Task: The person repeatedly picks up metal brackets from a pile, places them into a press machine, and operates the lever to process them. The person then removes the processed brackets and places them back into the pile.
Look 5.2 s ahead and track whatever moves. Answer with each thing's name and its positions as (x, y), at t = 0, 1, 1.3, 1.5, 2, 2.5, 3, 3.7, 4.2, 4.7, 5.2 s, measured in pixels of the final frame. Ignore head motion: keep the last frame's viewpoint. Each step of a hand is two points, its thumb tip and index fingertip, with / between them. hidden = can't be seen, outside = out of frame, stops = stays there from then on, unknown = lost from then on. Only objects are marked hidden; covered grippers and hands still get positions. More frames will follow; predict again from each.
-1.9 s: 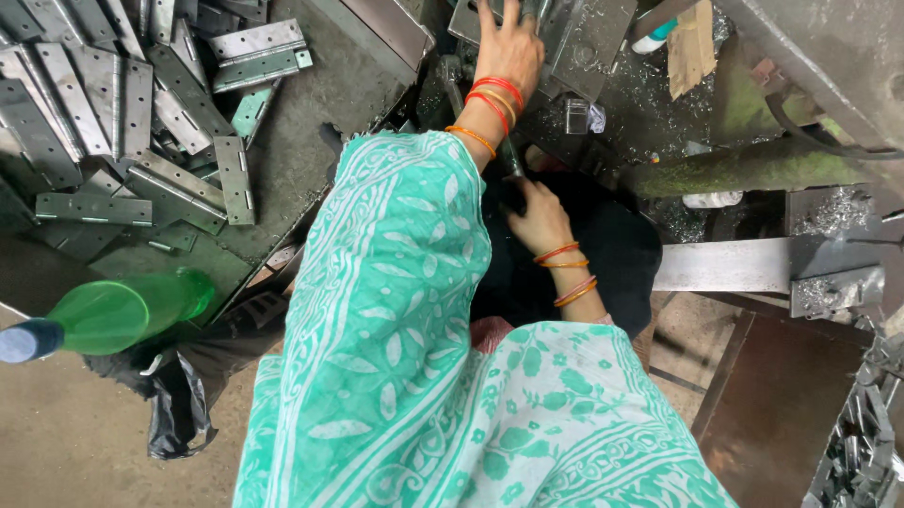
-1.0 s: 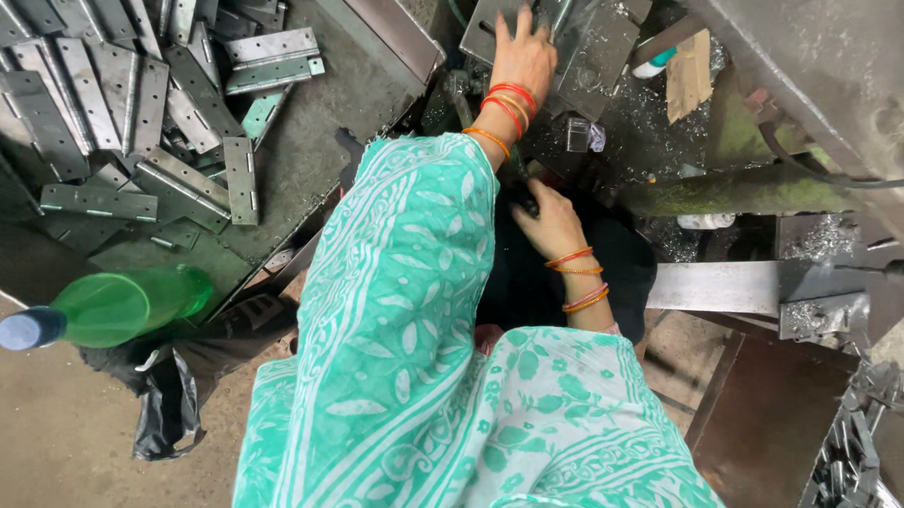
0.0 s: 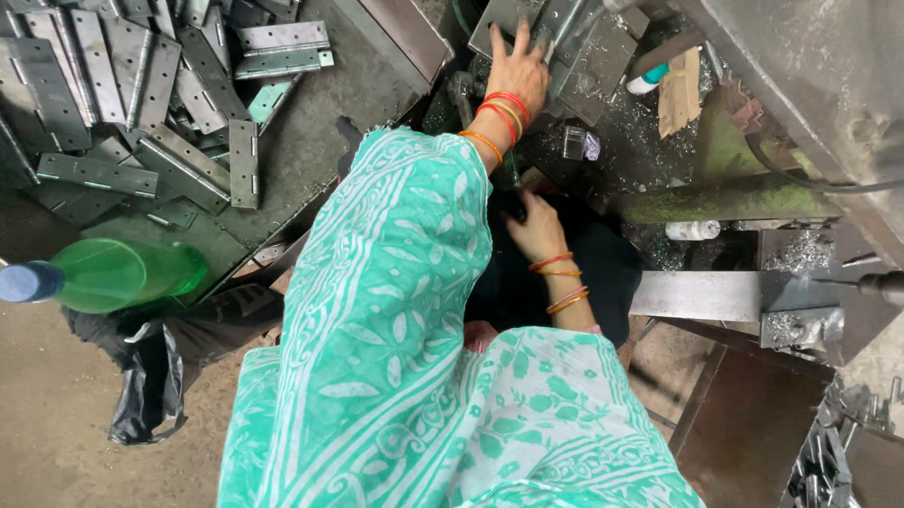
metal press lever with black knob: (511, 189) (518, 171) (511, 171) (513, 171) (515, 172) (529, 170) (535, 180) (516, 180) (515, 183) (510, 189) (508, 190)
shiny steel hinge bracket: (271, 100) (271, 100) (271, 100) (287, 89) (315, 88) (344, 87) (532, 61) (550, 39) (551, 43) (554, 38) (556, 35)
right hand: (503, 216)/(514, 189) (519, 197)/(526, 174) (514, 192)/(519, 174) (514, 192)/(519, 173) (514, 193)/(519, 174) (525, 197)/(530, 176) (525, 198)/(535, 175) (500, 218)/(513, 190) (502, 217)/(518, 187) (497, 221)/(504, 197) (496, 221)/(506, 195)

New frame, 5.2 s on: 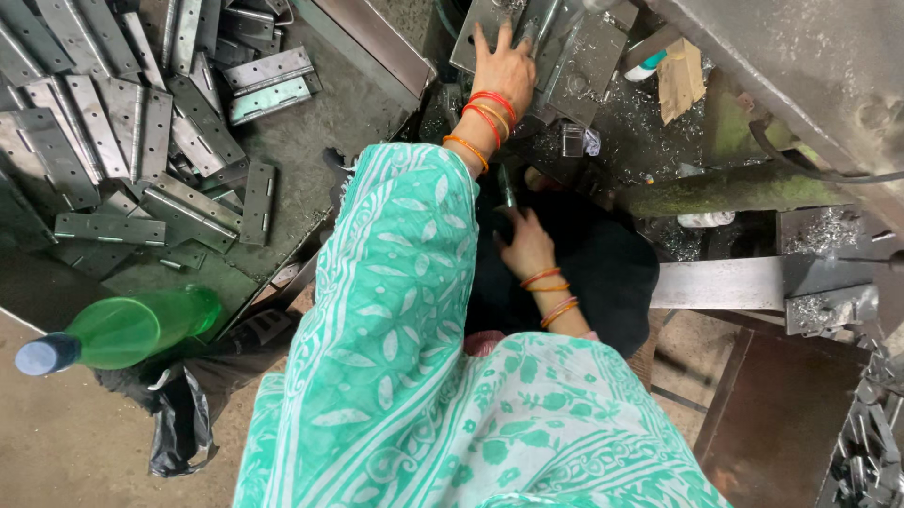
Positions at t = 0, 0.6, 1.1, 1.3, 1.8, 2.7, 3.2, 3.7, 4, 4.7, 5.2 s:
metal press lever with black knob: (506, 202) (513, 186) (504, 208) (514, 192) (506, 204) (505, 206) (514, 190) (516, 188) (528, 207) (528, 207) (523, 183)
shiny steel hinge bracket: (542, 34) (550, 22) (550, 27) (546, 29) (549, 23) (560, 5) (539, 77) (555, 81) (549, 77) (538, 66) (539, 54)
left hand: (528, 75)/(524, 62) (533, 60)/(534, 46) (530, 73)/(531, 51) (532, 65)/(529, 49) (540, 48)/(536, 30) (544, 43)/(540, 21) (512, 121)/(506, 110) (529, 109)/(533, 88) (521, 93)/(528, 73) (523, 107)/(520, 75) (516, 105)/(512, 79)
right hand: (497, 234)/(504, 207) (510, 216)/(522, 193) (494, 240)/(499, 211) (507, 222)/(517, 195) (496, 236)/(503, 209) (493, 238)/(502, 208) (506, 223)/(514, 198) (508, 220)/(515, 194) (545, 169)/(565, 141) (532, 139)/(537, 117) (521, 200)/(531, 171)

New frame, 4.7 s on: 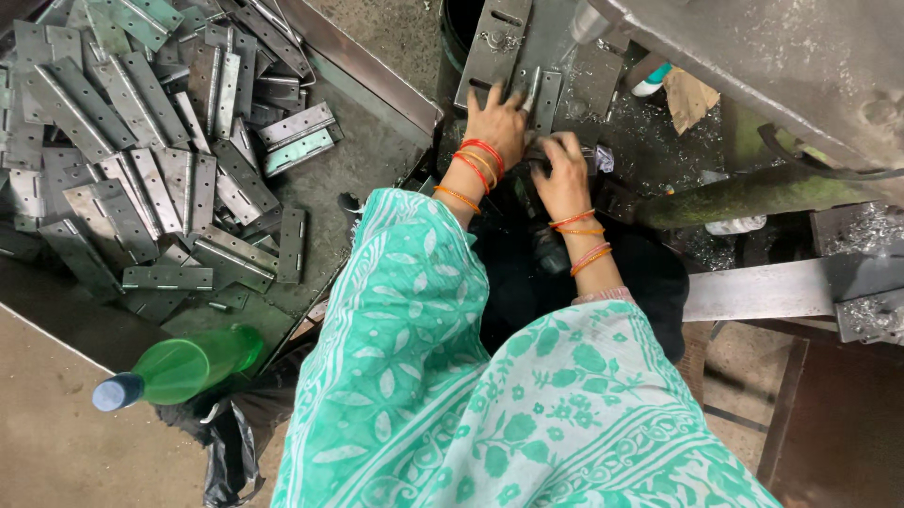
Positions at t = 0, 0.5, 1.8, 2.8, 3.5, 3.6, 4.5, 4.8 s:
metal press lever with black knob: (540, 230) (533, 207) (525, 225) (527, 242) (536, 228) (532, 232) (527, 239) (542, 223)
shiny steel hinge bracket: (534, 99) (532, 88) (537, 75) (538, 74) (546, 63) (544, 64) (546, 75) (543, 75)
left hand: (527, 136)/(522, 107) (520, 135)/(515, 112) (534, 116)/(526, 81) (533, 108)/(523, 88) (539, 89)/(531, 78) (536, 93)/(528, 83) (536, 103)/(540, 79) (529, 115)/(529, 88)
right hand: (537, 166)/(540, 144) (531, 224)/(538, 195) (522, 264)/(532, 235) (535, 304)/(549, 252) (538, 277)/(565, 241) (533, 286)/(560, 250) (534, 298)/(553, 257) (545, 286)/(574, 241)

